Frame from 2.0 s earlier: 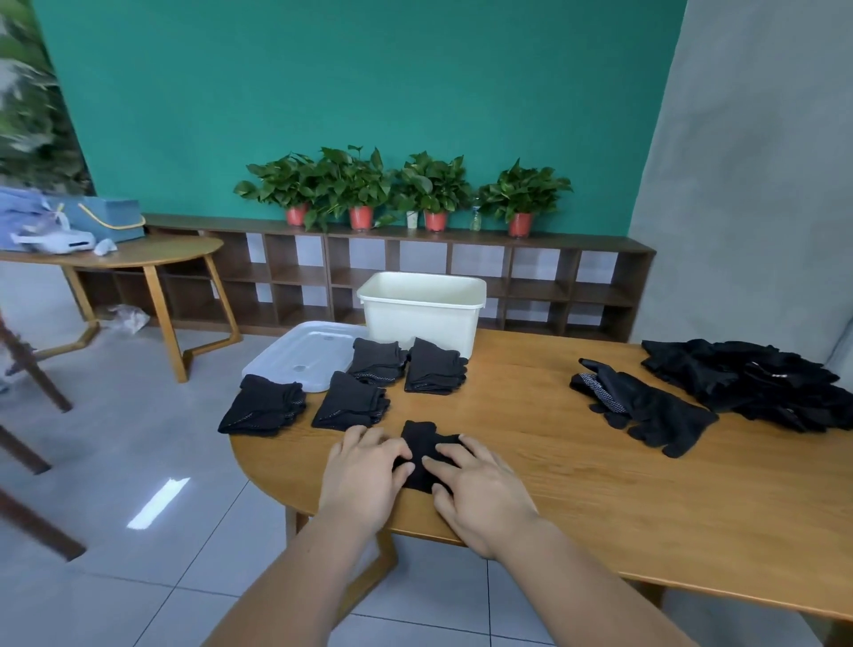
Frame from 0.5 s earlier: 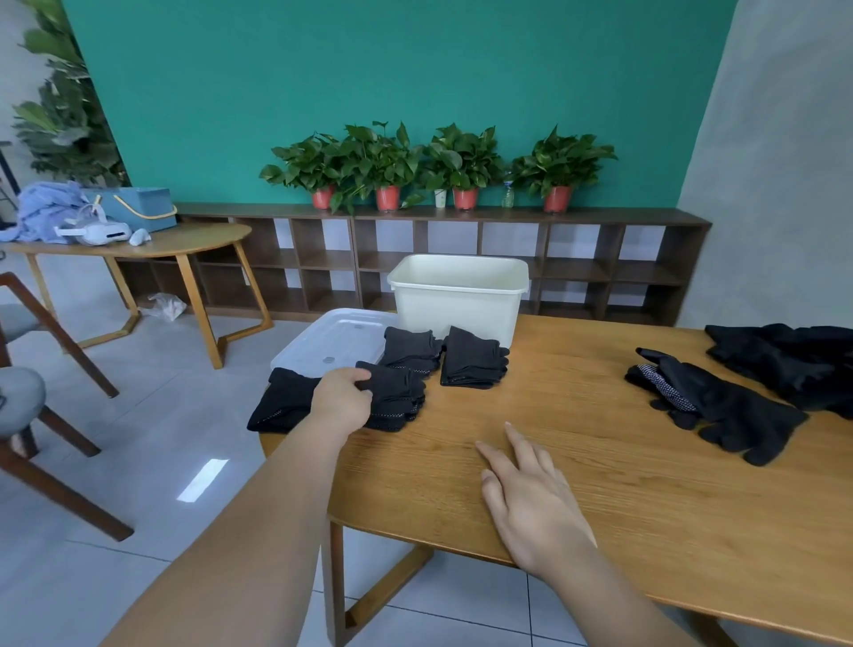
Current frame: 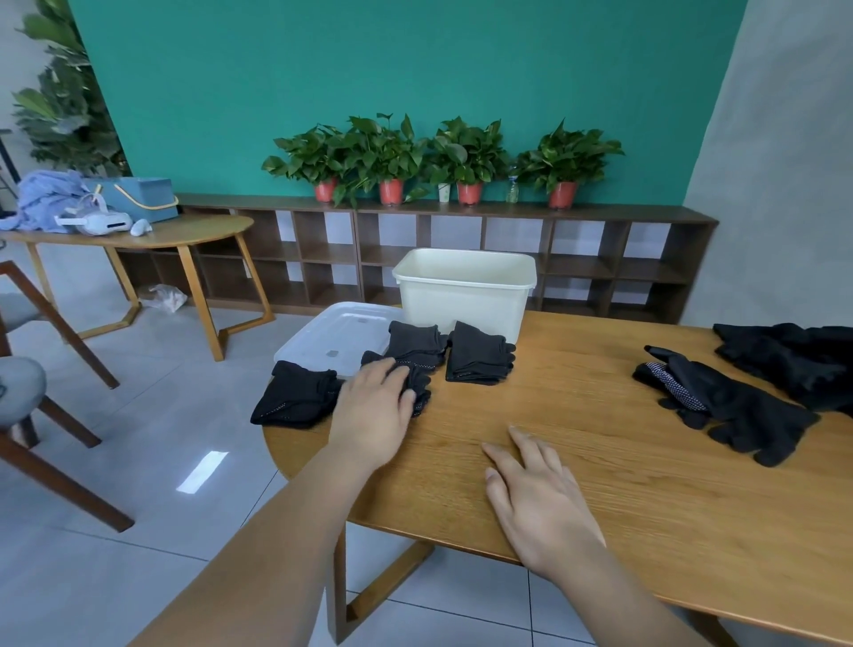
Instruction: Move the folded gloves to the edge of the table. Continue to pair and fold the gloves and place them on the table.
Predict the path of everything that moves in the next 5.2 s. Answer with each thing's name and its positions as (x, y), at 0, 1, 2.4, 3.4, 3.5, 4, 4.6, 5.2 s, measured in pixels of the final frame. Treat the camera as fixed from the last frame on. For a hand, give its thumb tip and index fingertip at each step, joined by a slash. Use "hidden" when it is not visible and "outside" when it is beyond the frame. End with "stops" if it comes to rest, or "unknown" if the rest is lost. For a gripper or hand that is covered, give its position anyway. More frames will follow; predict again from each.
black glove with grip dots: (673, 387) (673, 387) (624, 424) (619, 462) (622, 461) (601, 474) (610, 453) (584, 373)
black fingerless glove: (706, 383) (706, 383) (658, 404) (704, 413) stops
left hand: (408, 388)/(402, 362) (535, 467)/(514, 418) (638, 479)/(621, 426) (603, 459)/(600, 451) (601, 453)/(599, 444) (581, 464)/(591, 457) (604, 403)/(598, 419) (590, 361)/(577, 382)
right hand: (493, 464)/(487, 438) (565, 452)/(566, 429) (653, 460)/(638, 448) (696, 454)/(680, 431) (711, 451)/(694, 430) (709, 456)/(694, 439) (705, 457)/(690, 443) (692, 459)/(680, 441)

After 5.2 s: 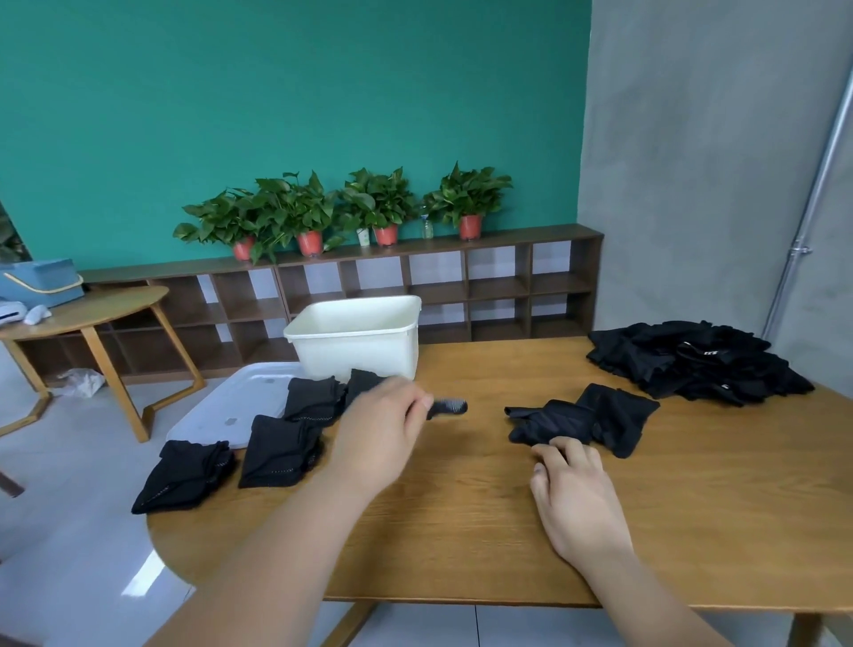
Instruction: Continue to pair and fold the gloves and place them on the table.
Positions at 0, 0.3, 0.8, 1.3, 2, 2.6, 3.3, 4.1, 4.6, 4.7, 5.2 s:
black glove with grip dots: (440, 407) (438, 454) (433, 459) stops
black glove with grip dots: (620, 415) (620, 415) (620, 415) (620, 415) (603, 420) (631, 446) (547, 358) (566, 407) (517, 431) (519, 389) (508, 465)
black fingerless glove: (552, 423) (552, 423) (517, 450) (529, 438) (625, 414) stops
left hand: (430, 399)/(424, 418) (469, 481)/(454, 446) (482, 499)/(458, 457) (480, 501)/(459, 455) (475, 497)/(463, 456) (474, 495)/(463, 455) (473, 495)/(465, 458) (469, 496)/(463, 461) (456, 493)/(451, 482) stops
right hand: (543, 467)/(540, 451) (544, 469)/(542, 454) (532, 476)/(525, 455) (535, 467)/(542, 448) (616, 432)/(622, 439) (642, 444)/(656, 431) (581, 360)/(576, 329) (598, 394)/(585, 372) (531, 373)/(525, 359) (537, 350)/(529, 336) (505, 476)/(501, 476)

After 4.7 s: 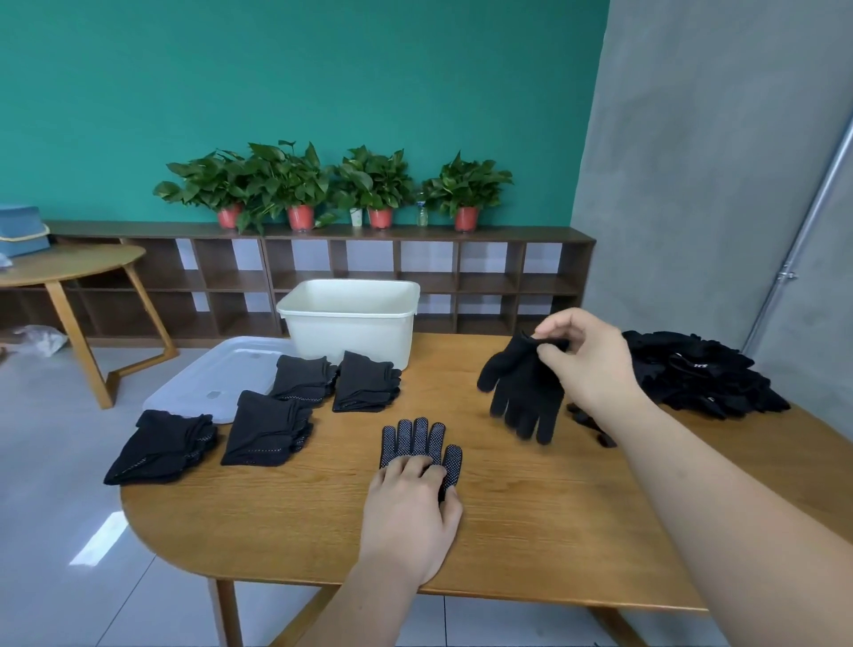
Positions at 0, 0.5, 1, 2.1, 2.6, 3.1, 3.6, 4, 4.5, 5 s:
black glove with grip dots: (420, 451) (420, 451) (420, 451) (411, 465) (413, 468) (438, 495) (469, 497) (497, 497) (555, 397) (520, 467)
black glove with grip dots: (525, 384) (505, 459) (507, 452) (511, 482) (513, 490) (516, 506) stops
left hand: (450, 484)/(444, 470) (450, 484)/(443, 469) (467, 489)/(446, 444) (442, 505)/(448, 482) (438, 505)/(441, 506) (456, 504)/(456, 496) (455, 486)/(438, 462) (457, 486)/(440, 458) (474, 494)/(470, 463) (491, 512)/(493, 483)
right hand: (546, 347)/(541, 333) (501, 470)/(497, 470) (476, 484)/(480, 444) (508, 511)/(502, 501) (520, 506)/(516, 501) (473, 537)/(482, 526) (508, 503)/(517, 503) (535, 459)/(529, 454) (570, 353)/(562, 341) (531, 501)/(519, 489)

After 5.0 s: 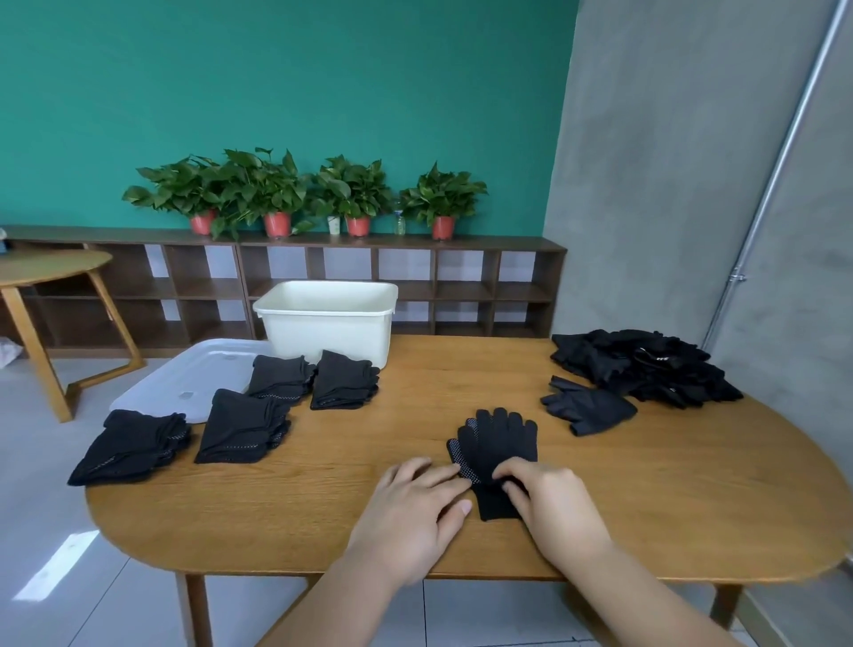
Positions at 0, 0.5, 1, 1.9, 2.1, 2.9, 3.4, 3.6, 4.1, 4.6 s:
black glove with grip dots: (496, 455) (494, 459) (494, 460) (478, 466) stops
black glove with grip dots: (489, 472) (489, 472) (489, 472) (489, 472) (489, 472) (462, 472) (471, 472) stops
left hand: (468, 496)/(470, 471) (465, 498)/(468, 474) (465, 499)/(468, 474) (472, 505)/(472, 475) (465, 494)/(459, 466) (461, 492)/(450, 454) (458, 510)/(456, 498) (453, 501)/(454, 492) (463, 511)/(458, 466) (455, 492)/(450, 464)
right hand: (507, 488)/(495, 476) (514, 503)/(486, 481) (507, 527)/(491, 513) (460, 442)/(471, 412) (453, 441)/(471, 410) (484, 497)/(486, 463) (485, 505)/(489, 498) (485, 522)/(485, 508) (495, 502)/(491, 490) (493, 496)/(495, 489)

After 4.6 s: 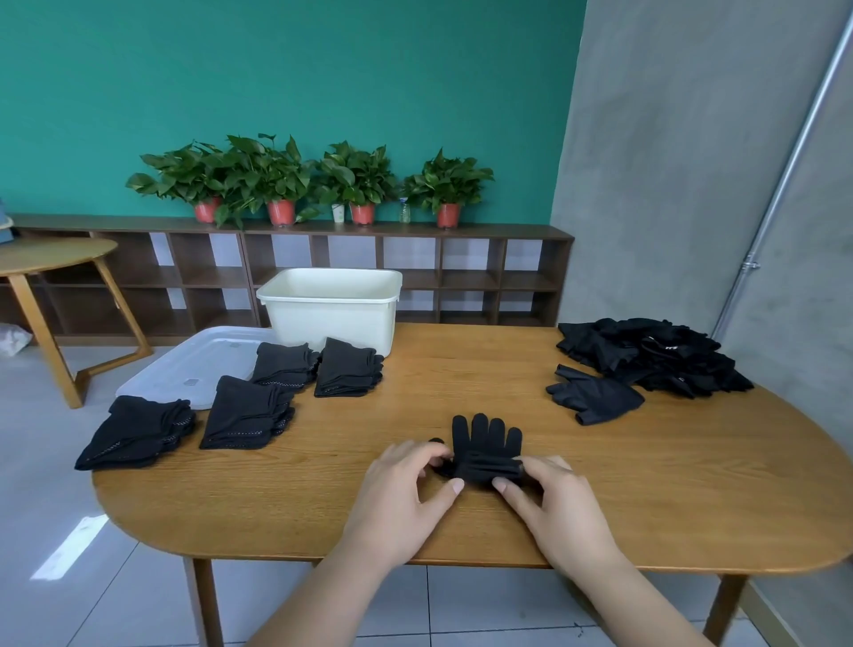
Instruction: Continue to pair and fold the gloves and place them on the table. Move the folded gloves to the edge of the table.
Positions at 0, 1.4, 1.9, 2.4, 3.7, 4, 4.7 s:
black glove with grip dots: (481, 455) (478, 457) (479, 464) (432, 479) (242, 496) (195, 419) (166, 419)
black glove with grip dots: (481, 459) (478, 461) (479, 468) (432, 483) (241, 500) (193, 423) (166, 423)
left hand: (459, 480)/(455, 452) (465, 493)/(472, 450) (467, 487)/(466, 466) (424, 484)/(412, 473) (187, 486)/(198, 467) (144, 407)/(155, 395) (112, 422)/(110, 405)
right hand: (498, 483)/(499, 476) (489, 452)/(493, 422) (505, 456)/(495, 444) (453, 495)/(434, 471) (288, 447)/(289, 434) (282, 467)/(288, 456) (266, 472)/(280, 453)

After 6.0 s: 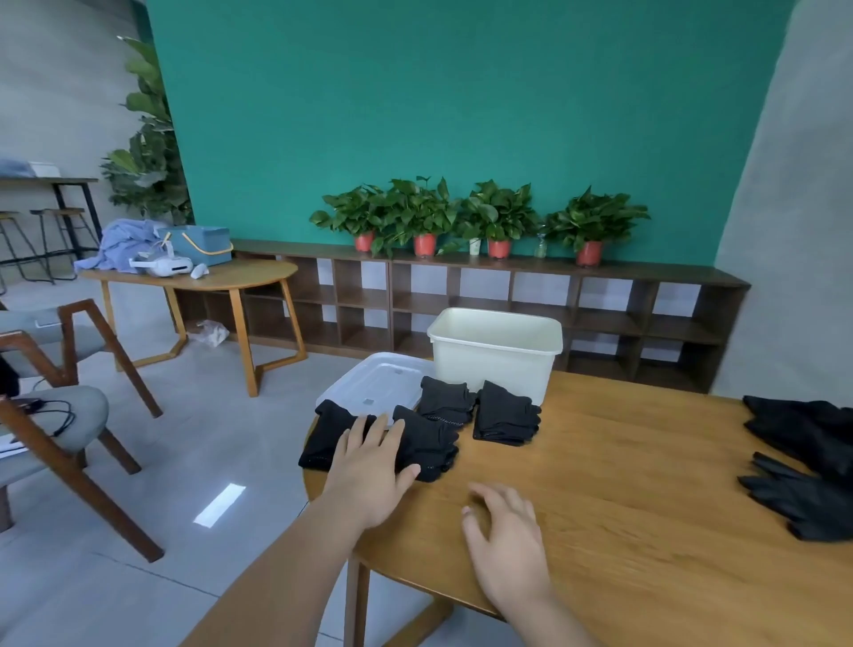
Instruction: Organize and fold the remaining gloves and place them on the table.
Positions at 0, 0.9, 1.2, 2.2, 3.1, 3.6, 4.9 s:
black fingerless glove: (804, 500) (804, 500) (804, 500) (795, 530) (662, 530) (591, 507) (587, 494)
pile of black gloves: (806, 430) (806, 430) (806, 430) outside (767, 458) (700, 453) (685, 430)
left hand: (416, 456)/(399, 413) (689, 559)/(666, 500) (760, 566)/(734, 509) (823, 521)/(779, 457) (708, 544)/(696, 533) (633, 516)/(615, 519) (613, 526)/(624, 512)
right hand: (467, 508)/(468, 486) (743, 539)/(748, 510) (813, 546)/(821, 517) (816, 438)/outside (688, 465)/(709, 439) (637, 454)/(658, 428) (647, 541)/(623, 501)

